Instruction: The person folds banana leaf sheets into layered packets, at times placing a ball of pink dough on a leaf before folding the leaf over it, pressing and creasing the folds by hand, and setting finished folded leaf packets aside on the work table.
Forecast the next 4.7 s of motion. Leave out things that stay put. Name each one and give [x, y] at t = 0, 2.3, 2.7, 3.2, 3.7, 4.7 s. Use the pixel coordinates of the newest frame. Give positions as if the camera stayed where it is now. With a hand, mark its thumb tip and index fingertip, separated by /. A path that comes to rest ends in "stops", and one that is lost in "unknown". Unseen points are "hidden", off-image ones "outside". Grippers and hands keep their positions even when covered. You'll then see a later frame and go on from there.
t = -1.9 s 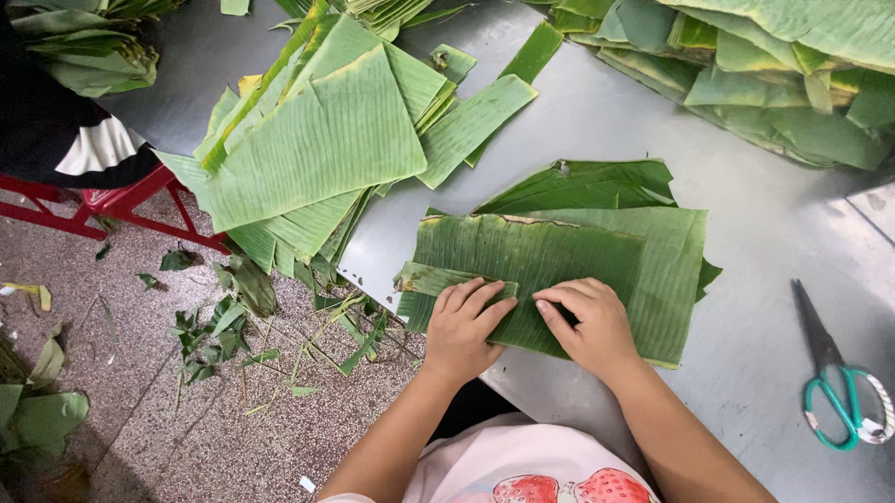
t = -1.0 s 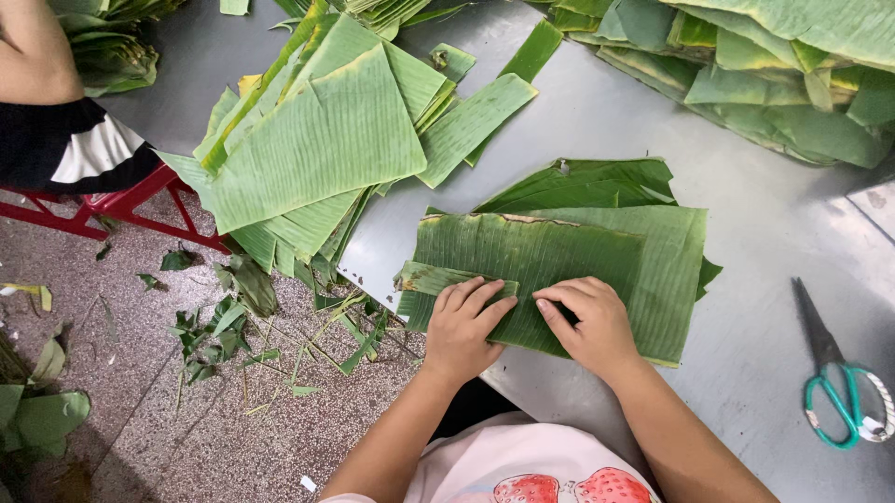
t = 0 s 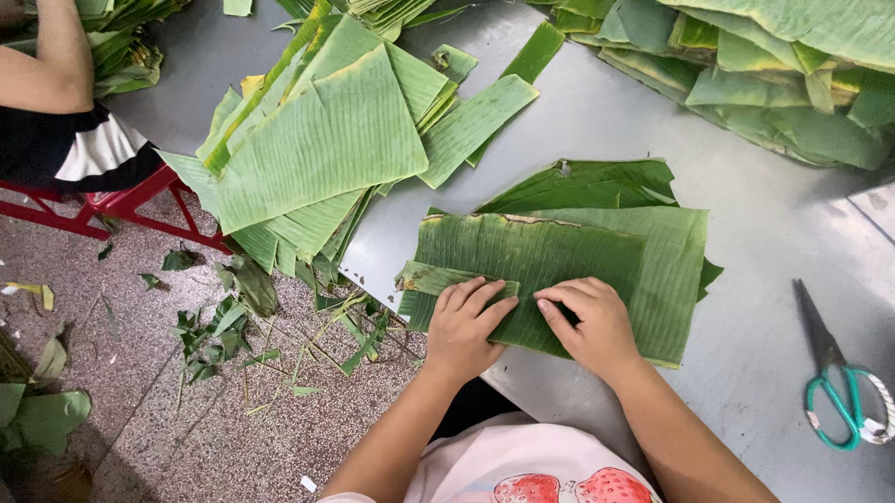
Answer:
large glossy banana leaf wrapper: hidden hidden [515, 257] [540, 246] [562, 246] [560, 252]
pink dough ball: hidden hidden [453, 190] [455, 212] [488, 210] [487, 210]
banana leaf sheet with yellow edge: hidden hidden [486, 45] [486, 45] [482, 33] [338, 133]
right hand: [542, 305]/[541, 297] [543, 370]/[536, 320] [587, 309]/[595, 269] [573, 294]/[563, 282] [629, 286]/[633, 275] [628, 308]/[611, 300]

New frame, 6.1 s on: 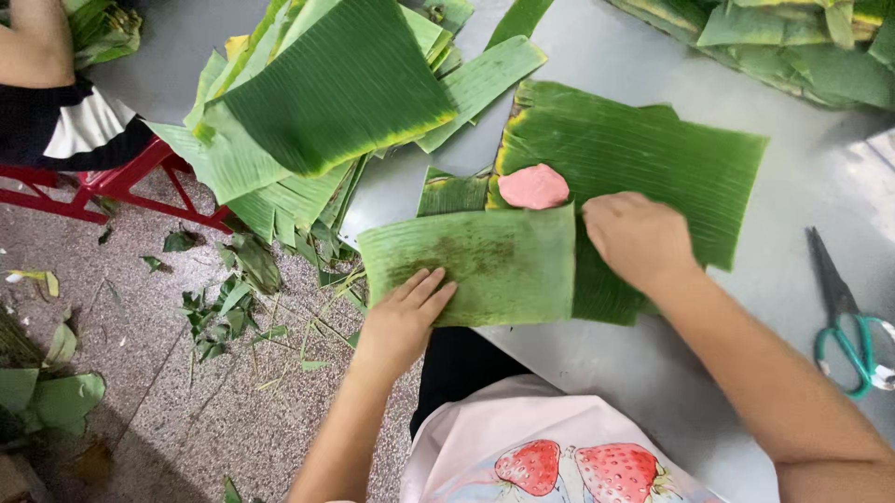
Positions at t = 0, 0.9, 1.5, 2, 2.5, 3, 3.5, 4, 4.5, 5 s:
long pale green banana leaf sheet: [693, 220] [693, 220] [693, 220] [693, 220] [693, 220] [693, 220] [693, 220] [693, 220] [693, 220] [648, 160]
large glossy banana leaf wrapper: [629, 182] [668, 117] [599, 202] [605, 211] [603, 208] [603, 210] [644, 144] [587, 253] [607, 237] [615, 226]
pink dough ball: [533, 187] [533, 187] [533, 187] [533, 187] [533, 187] [520, 224] [510, 251] [503, 274] [541, 250] [552, 251]
banana leaf sheet with yellow edge: [340, 87] [340, 87] [340, 87] [322, 84] [314, 88] [289, 134] [488, 196] [472, 178] [453, 198] [458, 213]
torn rectangular banana leaf piece: [471, 268] [345, 348] [395, 329] stops
left hand: [432, 321]/[453, 281] [313, 301]/[290, 283] [450, 227]/[432, 227] [388, 140]/[369, 108] [343, 120]/[342, 111] [339, 161]/[294, 106] [445, 279]/[445, 234] [470, 307]/[474, 282] [454, 271]/[456, 262] [475, 279]/[460, 272]
right hand: [591, 213]/[594, 208] [730, 126]/[744, 134] [586, 255]/[591, 249] [571, 262]/[576, 248] [570, 255]/[576, 248] [576, 252]/[580, 243] [701, 186]/[704, 173] [569, 319]/[559, 293] [597, 322]/[591, 284] [613, 313]/[618, 272]

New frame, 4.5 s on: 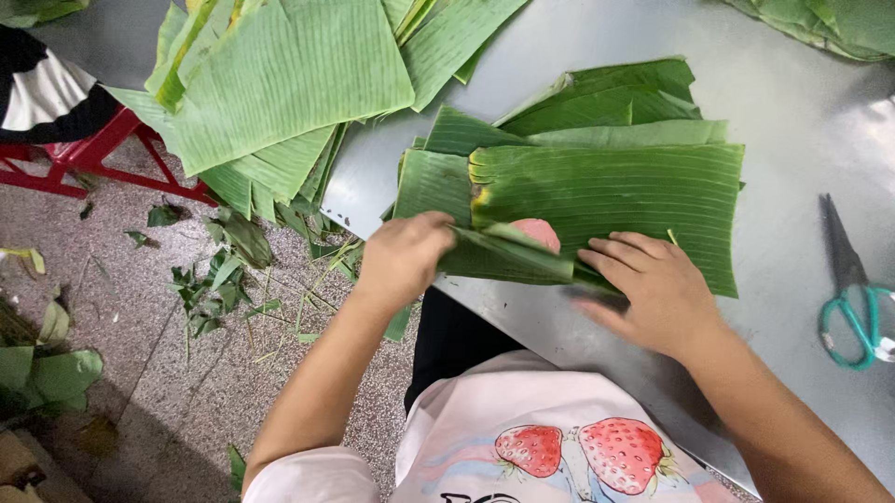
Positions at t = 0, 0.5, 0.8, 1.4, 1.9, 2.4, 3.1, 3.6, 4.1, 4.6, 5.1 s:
long pale green banana leaf sheet: [650, 134] [652, 128] [652, 126] [631, 187] [639, 199] [632, 201] hidden hidden hidden hidden hidden
large glossy banana leaf wrapper: [604, 210] [612, 198] [613, 193] [611, 233] [601, 247] [586, 246] [569, 196] [579, 179] [560, 173] [556, 255] [637, 257]
banana leaf sheet with yellow edge: [441, 182] [444, 188] [445, 184] [540, 251] [468, 221] [471, 216] hidden hidden hidden hidden hidden
left hand: [444, 249]/[446, 239] [467, 256]/[451, 249] [475, 258]/[461, 237] [505, 251]/[499, 235] [494, 282]/[512, 258] [475, 268]/[465, 245] [451, 213]/[459, 197] [454, 204]/[466, 185] [454, 185]/[455, 165] [470, 239]/[466, 213] [562, 263]/[529, 202]
right hand: [592, 297]/[586, 259] [608, 286]/[614, 245] [608, 256]/[619, 236] [617, 263]/[628, 227] [568, 296]/[563, 262] [616, 271]/[620, 247] [589, 213]/[624, 167] [584, 197]/[616, 151] [594, 190]/[611, 132] [649, 220]/[681, 180] [678, 296]/[692, 218]

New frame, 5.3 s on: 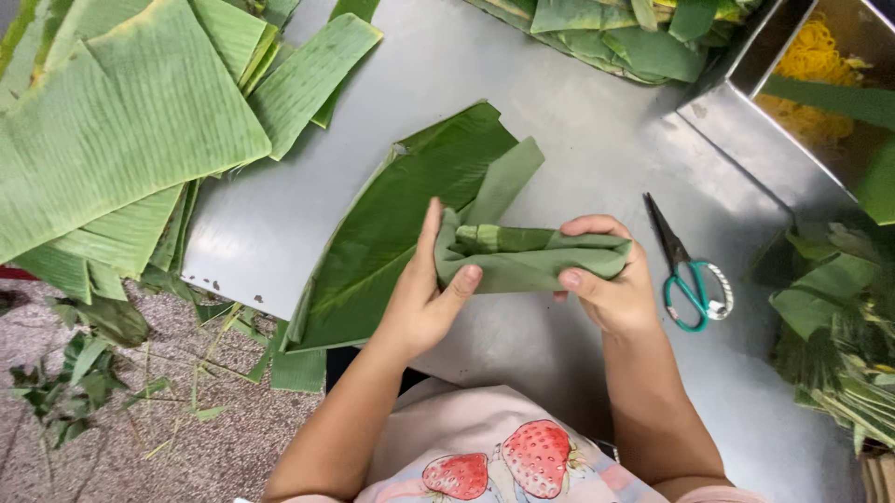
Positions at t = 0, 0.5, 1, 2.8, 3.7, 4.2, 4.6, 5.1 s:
large dark green leaf with midrib: [399, 224] [399, 224] [414, 211] [457, 224] [471, 227] [464, 231] [506, 213] [588, 191]
large glossy banana leaf wrapper: [529, 258] [504, 265] [693, 136] hidden hidden hidden hidden hidden
pale ribbed banana leaf sheet: [126, 133] [126, 133] [126, 133] [126, 133] [126, 133] [126, 133] [401, 163] [412, 231]
left hand: [483, 280]/[434, 199] [443, 268]/[464, 232] [441, 272]/[434, 227] [449, 293]/[457, 270] [475, 326]/[487, 285] [242, 182]/[195, 139] [325, 218]/[323, 213] [255, 206]/[232, 173]
right hand: [568, 272]/[573, 228] [569, 268]/[553, 209] [667, 120]/[694, 105] [765, 8]/[791, 14] unknown

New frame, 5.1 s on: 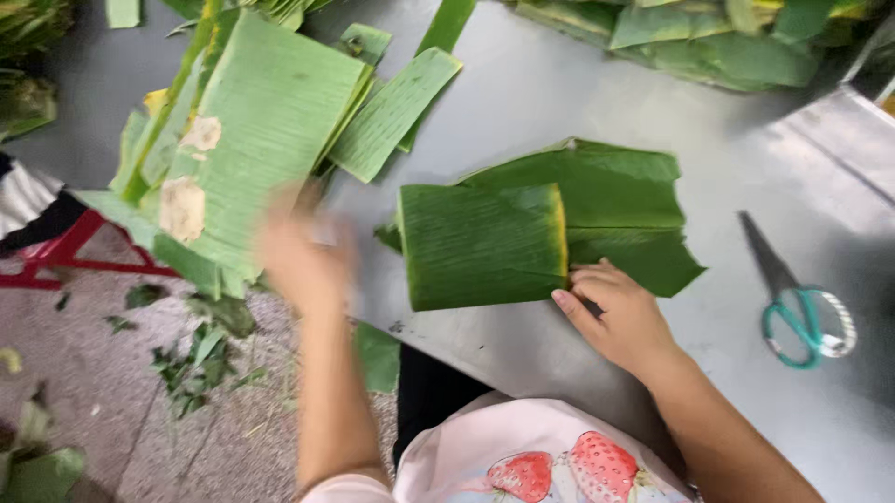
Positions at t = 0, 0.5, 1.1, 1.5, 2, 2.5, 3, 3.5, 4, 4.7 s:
banana leaf sheet with tan patches: [259, 140] [258, 134] [597, 182] [553, 230] [615, 206] [586, 228] stops
creased green banana leaf piece: hidden hidden hidden hidden [509, 236] [481, 203] [482, 204] [445, 218] [451, 203] [443, 230]
left hand: [345, 221]/[328, 192] [277, 170]/[264, 172] [565, 325]/[573, 302] [496, 303]/[513, 283] [448, 204]/[448, 158] [396, 256]/[405, 211] [390, 203]/[405, 172] [408, 241]/[400, 198] [477, 267]/[479, 235] [458, 296]/[472, 273]
right hand: [557, 300]/[569, 296] [561, 308]/[563, 296] [627, 239]/[627, 216] [612, 291]/[584, 254] [640, 276]/[637, 235] [622, 301]/[616, 254] [615, 304]/[611, 254] [606, 299]/[608, 252] [568, 302]/[566, 273] [586, 291]/[582, 270]

